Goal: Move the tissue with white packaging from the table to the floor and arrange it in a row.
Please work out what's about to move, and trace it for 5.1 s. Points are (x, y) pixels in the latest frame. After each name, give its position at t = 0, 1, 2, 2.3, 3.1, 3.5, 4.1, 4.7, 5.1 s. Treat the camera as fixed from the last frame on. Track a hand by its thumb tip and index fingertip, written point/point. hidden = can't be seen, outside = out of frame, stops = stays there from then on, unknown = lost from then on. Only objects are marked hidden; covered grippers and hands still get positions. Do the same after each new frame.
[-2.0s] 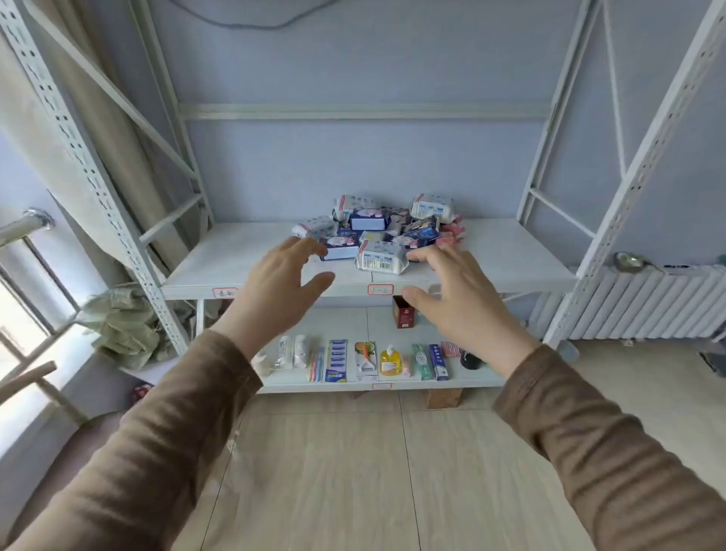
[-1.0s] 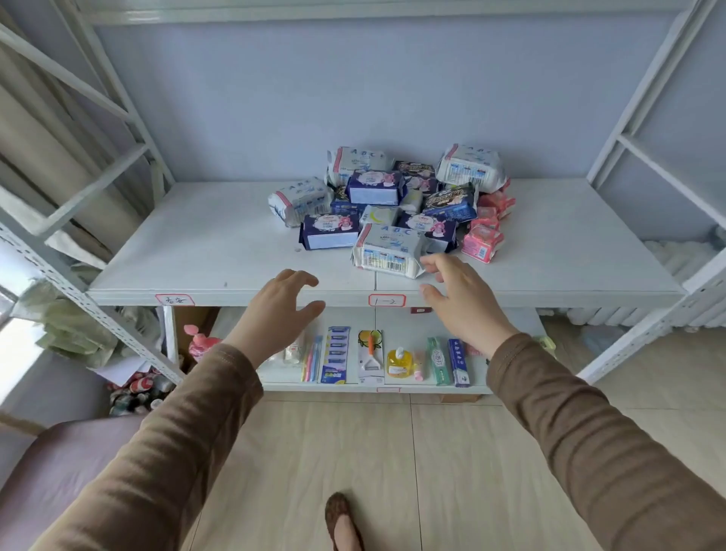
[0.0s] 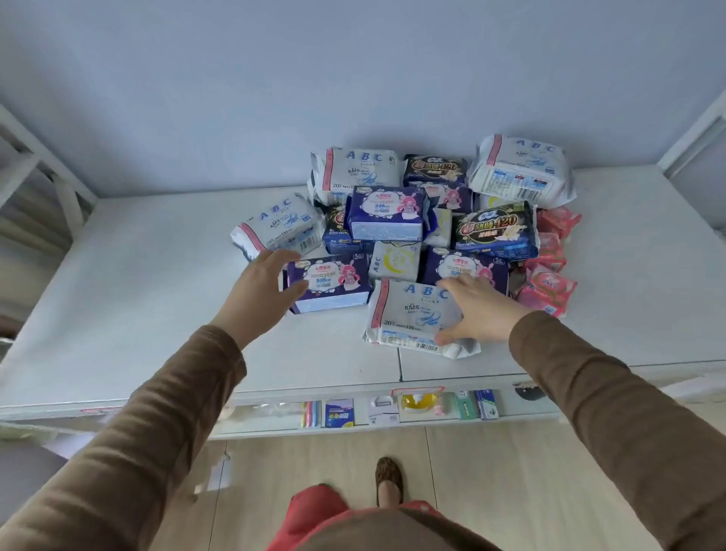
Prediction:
white ABC tissue pack: (279, 228) (284, 230) (229, 235) (189, 358) (185, 538) (243, 503) (285, 454) (285, 448) (285, 448)
white ABC tissue pack: (420, 317) (375, 311) (376, 333) (356, 416) outside (277, 548) (289, 500) (285, 478) (289, 472)
left hand: (304, 282)/(298, 258) (279, 248)/(267, 231) (217, 259)/(191, 217) (172, 397)/(133, 333) outside/(157, 522) (223, 525)/(225, 492) (270, 469)/(271, 444) (250, 480)/(254, 451) (246, 509)/(248, 484)
right hand: (432, 342)/(438, 285) (382, 339)/(401, 279) (390, 370)/(401, 308) (377, 470)/(384, 396) outside/(281, 550) outside/(290, 527) (297, 516)/(299, 486) (296, 490)/(295, 468) (298, 499)/(299, 472)

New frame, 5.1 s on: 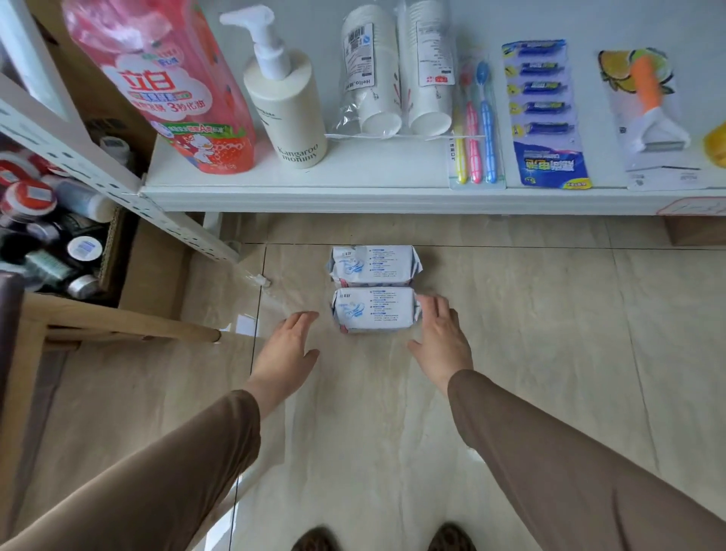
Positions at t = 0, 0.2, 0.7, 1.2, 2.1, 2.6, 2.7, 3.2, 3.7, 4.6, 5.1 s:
left hand: (314, 351)/(315, 312) (320, 376)/(325, 332) unknown
right hand: (415, 342)/(416, 299) (452, 374)/(452, 323) unknown

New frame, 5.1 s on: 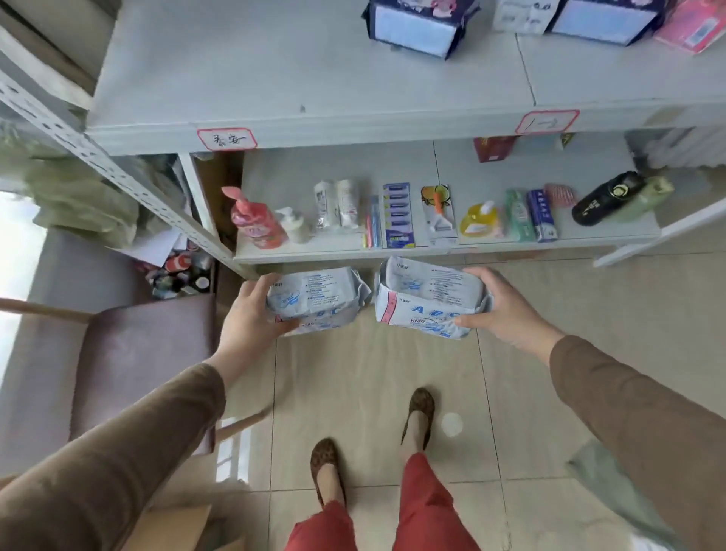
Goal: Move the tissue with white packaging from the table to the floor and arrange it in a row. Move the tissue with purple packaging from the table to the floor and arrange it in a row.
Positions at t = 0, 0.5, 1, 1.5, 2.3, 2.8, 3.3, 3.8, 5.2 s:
white ABC tissue pack: (318, 299) (329, 344) (344, 330) stops
white ABC tissue pack: (431, 296) (368, 372) (352, 367) (342, 354) (345, 348) stops
purple tissue pack: (417, 25) (417, 25) (417, 25) (417, 25) (417, 25) (417, 25) (417, 25) (417, 25) (422, 9)
left hand: (299, 324)/(280, 278) (316, 359)/(308, 332) (331, 342)/(326, 319) (326, 339)/(321, 316) (334, 359)/(330, 336) (453, 234)/(448, 192) (520, 81)/(512, 31) outside (411, 18)/outside
right hand: (456, 326)/(460, 279) (386, 388)/(383, 356) (369, 377)/(366, 355) (364, 361)/(356, 343) (394, 357)/(394, 333) (531, 251)/(541, 218) (618, 66)/(629, 29) outside outside

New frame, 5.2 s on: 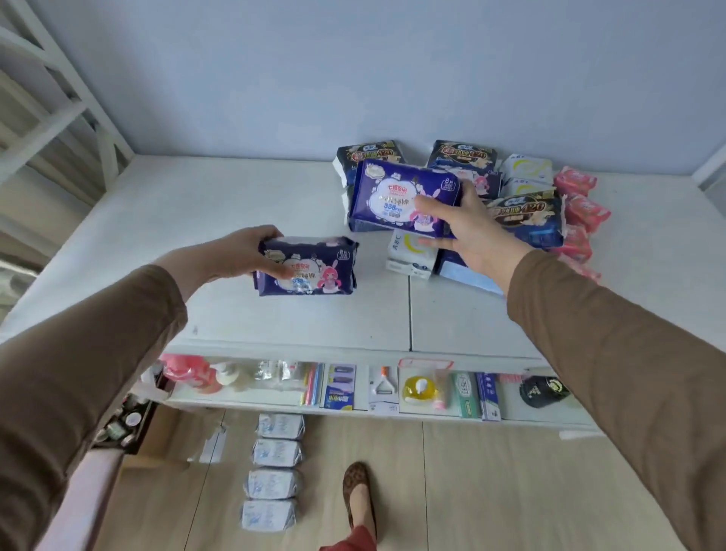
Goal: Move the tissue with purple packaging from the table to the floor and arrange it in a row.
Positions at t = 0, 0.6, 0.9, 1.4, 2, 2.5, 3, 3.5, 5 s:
purple tissue pack: (306, 266) (272, 482) (274, 489) (308, 470) (333, 434) stops
purple tissue pack: (404, 198) (388, 482) (362, 522) (338, 516) (338, 468) (333, 450) stops
left hand: (289, 279)/(285, 256) (253, 497)/(253, 458) (258, 499)/(259, 473) (296, 480)/(293, 466) (320, 440)/(321, 424) (317, 434)/(322, 417) (311, 447)/(315, 429) (309, 487)/(316, 460) (417, 257)/(404, 224)
right hand: (412, 204)/(433, 188) (416, 498)/(410, 457) (373, 548)/(383, 504) (347, 538)/(355, 514) (348, 482)/(354, 469) (346, 461)/(348, 443) (350, 471)/(360, 450) (365, 494)/(372, 471) (510, 262)/(527, 240)

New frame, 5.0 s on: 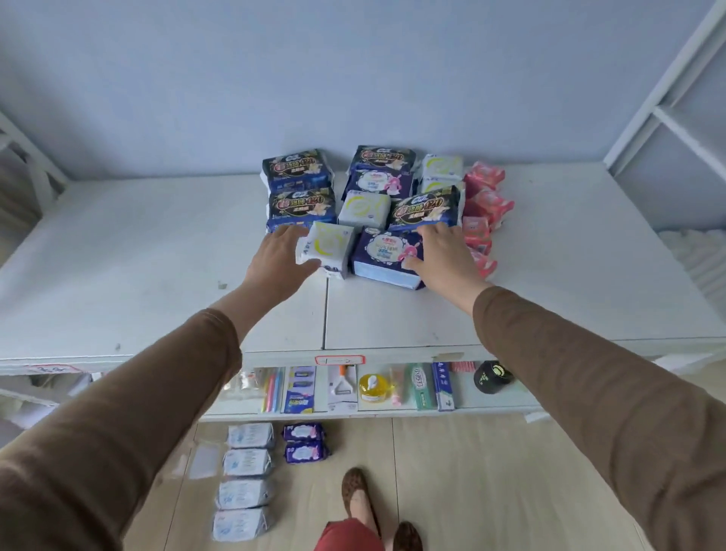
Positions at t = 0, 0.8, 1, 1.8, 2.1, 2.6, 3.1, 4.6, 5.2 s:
purple tissue pack: (379, 183) (379, 183) (385, 182) (367, 164) (336, 202) (283, 428) (253, 516) (300, 474) (302, 473)
purple tissue pack: (388, 257) (388, 257) (382, 259) (383, 277) (387, 293) (383, 472) outside (300, 495) (301, 496)
left hand: (317, 260)/(305, 230) (360, 180)/(351, 161) (371, 191)/(365, 167) (351, 180)/(345, 153) (316, 221)/(309, 192) (264, 446)/(264, 409) (232, 527)/(234, 500) (276, 486)/(281, 469) (261, 513)/(266, 495)
right hand: (406, 257)/(423, 235) (392, 284)/(411, 239) (392, 285)/(408, 240) (399, 306)/(404, 264) (403, 315)/(415, 283) (403, 494)/(406, 433) outside (315, 509)/(319, 486) (317, 529)/(321, 503)

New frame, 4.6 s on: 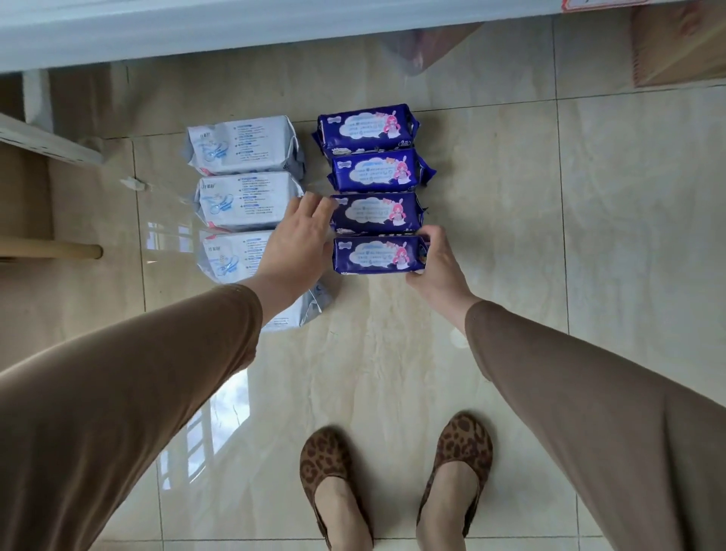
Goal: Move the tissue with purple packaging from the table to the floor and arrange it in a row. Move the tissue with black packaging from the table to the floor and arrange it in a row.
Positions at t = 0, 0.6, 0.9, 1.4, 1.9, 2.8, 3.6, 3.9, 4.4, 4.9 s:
left hand: (327, 237)/(330, 203) (321, 278)/(326, 222) unknown
right hand: (412, 275)/(416, 236) (551, 315)/(543, 238) unknown

